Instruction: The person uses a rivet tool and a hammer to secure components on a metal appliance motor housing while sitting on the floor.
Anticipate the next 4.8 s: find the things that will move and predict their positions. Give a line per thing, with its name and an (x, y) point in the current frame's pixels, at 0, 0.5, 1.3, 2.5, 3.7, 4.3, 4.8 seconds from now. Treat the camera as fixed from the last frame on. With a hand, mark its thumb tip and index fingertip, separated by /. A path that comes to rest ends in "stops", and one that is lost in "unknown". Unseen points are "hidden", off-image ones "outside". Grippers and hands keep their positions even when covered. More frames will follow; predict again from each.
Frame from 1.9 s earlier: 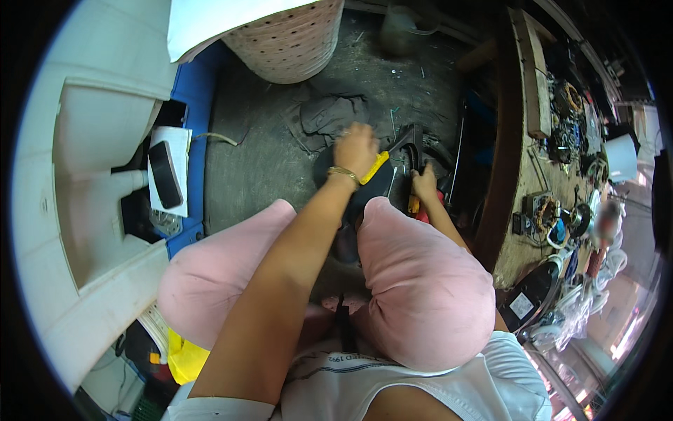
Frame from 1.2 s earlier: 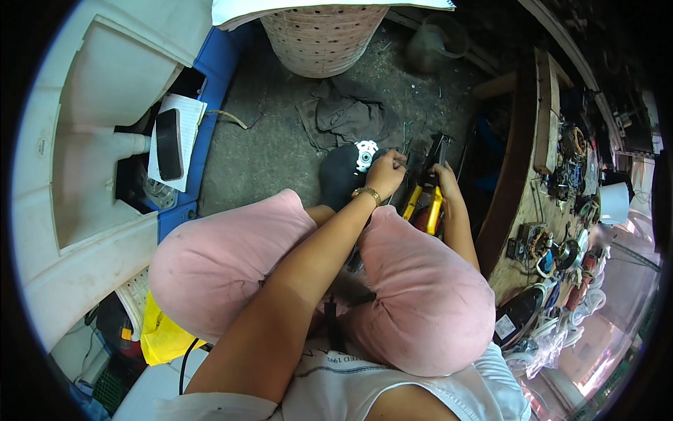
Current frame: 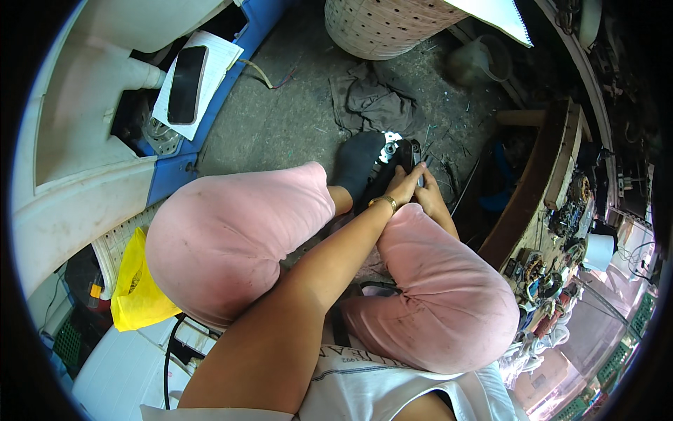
yellow-handled rivet tool: (411, 159) (418, 156) (412, 155) (408, 152) (406, 153) (403, 154) (403, 148)
left hand: (425, 163)/(398, 171) (425, 155)/(411, 171) (425, 165)/(417, 175) (416, 162)/(421, 178) (418, 163)/(421, 178) (414, 162)/(419, 176) (413, 154)/(421, 171)
right hand: (409, 182)/(413, 164) (413, 177)/(417, 165) (406, 169)/(409, 169) (405, 161)/(404, 166) (402, 157)/(410, 167) unknown

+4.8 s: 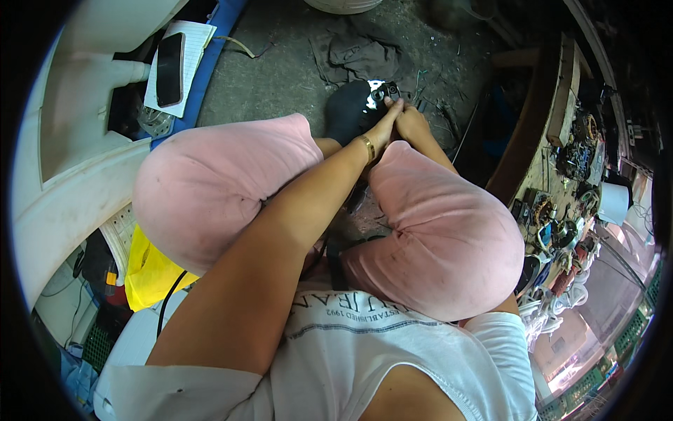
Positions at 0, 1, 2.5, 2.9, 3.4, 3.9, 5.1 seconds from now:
yellow-handled rivet tool: (392, 95) (404, 114) (417, 130) (370, 191) stops
round metal motor housing: (375, 95) (375, 95) (378, 93) (387, 69) (531, 389) outside (432, 399)
left hand: (401, 98)/(415, 117) (403, 102)/(407, 119) (380, 99)/(372, 81) (388, 74)/(388, 62) (455, 287)/(498, 323) (459, 365)/(493, 321) unknown
right hand: (394, 100)/(406, 112) (404, 150)/(420, 133) (402, 152)/(410, 145) (437, 141)/(431, 126) (566, 316)/(587, 249) (503, 370)/(537, 334) (486, 344)/(493, 297)

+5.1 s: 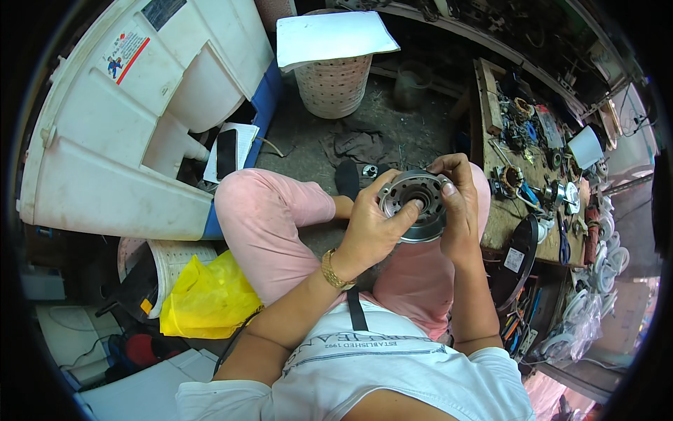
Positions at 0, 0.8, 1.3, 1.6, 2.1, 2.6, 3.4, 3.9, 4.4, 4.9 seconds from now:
round metal motor housing: (415, 205) (484, 145) (484, 150) (480, 150) (465, 133) (463, 104) (415, 77) (373, 155) (373, 170) (372, 169)
right hand: (445, 187)/(436, 172) (511, 141)/(497, 120) (516, 155)/(502, 133) (515, 154)/(500, 132) (499, 135)/(482, 116) (489, 119)/(477, 106) (424, 88)/(419, 81) (379, 163)/(382, 159) (378, 175)/(379, 174) (379, 176)/(378, 177)

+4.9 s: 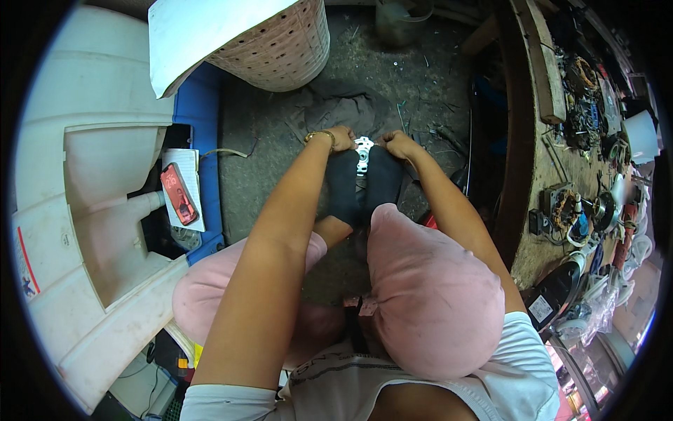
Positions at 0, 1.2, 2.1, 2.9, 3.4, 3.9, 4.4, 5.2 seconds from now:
long screwdriver: (469, 168) (471, 181) (410, 145) (416, 199) (416, 194) (410, 203) (420, 192) (419, 165)
left hand: (357, 149)/(353, 141) (355, 142)/(355, 135) (360, 141)/(359, 135) (365, 140)/(362, 134) (364, 141)/(363, 134) (364, 142)/(363, 134) (371, 138)/(369, 139) (369, 135)/(363, 134)
right hand: (376, 147)/(375, 145) (447, 240)/(462, 217) (452, 199)/(461, 182) (478, 257)/(476, 230) (474, 242)/(465, 214) (459, 256)/(461, 235) (477, 232)/(468, 206) (492, 188)/(465, 169)

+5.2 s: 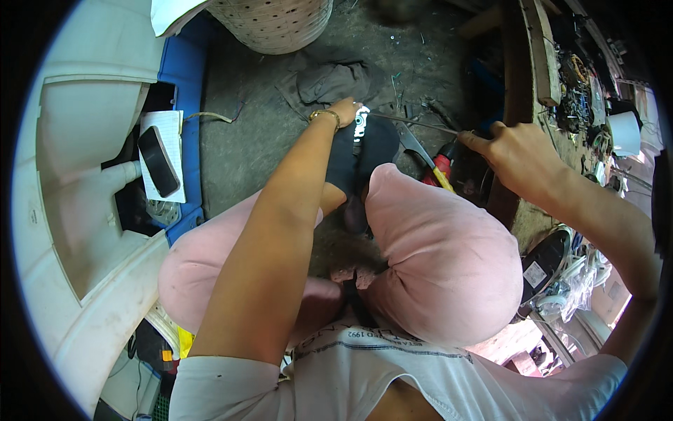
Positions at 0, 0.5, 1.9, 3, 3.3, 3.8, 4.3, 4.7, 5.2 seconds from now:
long screwdriver: (433, 127) (435, 120) (441, 145) (414, 134) stops
left hand: (363, 104)/(354, 103) (362, 103)/(352, 102) (359, 109)/(353, 110) (351, 105)/(347, 100) (365, 92)/(367, 78) (385, 76)/(385, 67) (385, 90)/(386, 83) (440, 91)/(441, 82) (508, 99)/(506, 95)
right hand: (500, 155)/(473, 137) (493, 143)/(474, 127) (431, 188)/(447, 167) (421, 185)/(426, 168) (540, 223)/(543, 206) (602, 162)/(602, 156) (594, 147)/(594, 141) (584, 132)/(583, 130) (510, 119)/(507, 111)

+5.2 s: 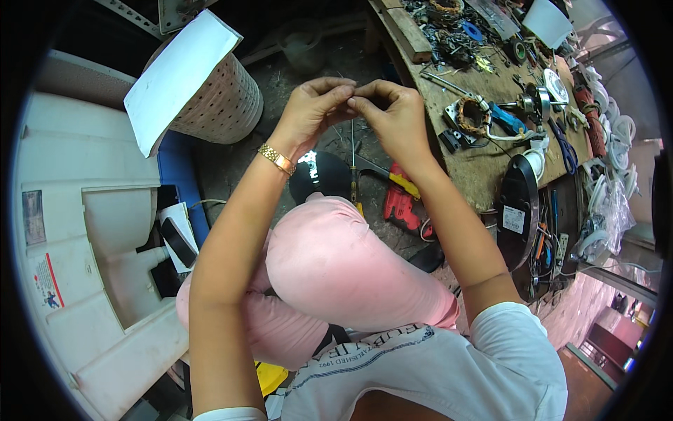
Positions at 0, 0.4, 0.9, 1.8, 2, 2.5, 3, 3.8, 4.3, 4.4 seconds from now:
yellow-handled rivet tool: (379, 172) (374, 172) (360, 156) (382, 158) (387, 160) (383, 141) (408, 51) (538, 52) (532, 79) (508, 96)
small metal rivet: (352, 94) (308, 124) (318, 133) (333, 148) (336, 155) hidden hidden hidden hidden hidden
left hand: (348, 89)/(353, 86) (308, 118)/(312, 110) (356, 161)/(360, 168) (333, 142)/(330, 145) (337, 151)/(333, 152) (368, 198)/(370, 193) (392, 147)/(396, 132) (531, 199)/(513, 172) (498, 220)/(493, 194) (497, 224)/(499, 201)
right hand: (357, 102)/(357, 97) (375, 170)/(377, 157) (368, 150)/(365, 140) (376, 152)/(371, 145) (384, 160)/(374, 148) (385, 161)/(370, 136) (398, 49)/(371, 54) outside/(482, 10) (607, 168)/(586, 104) (595, 172)/(574, 112)

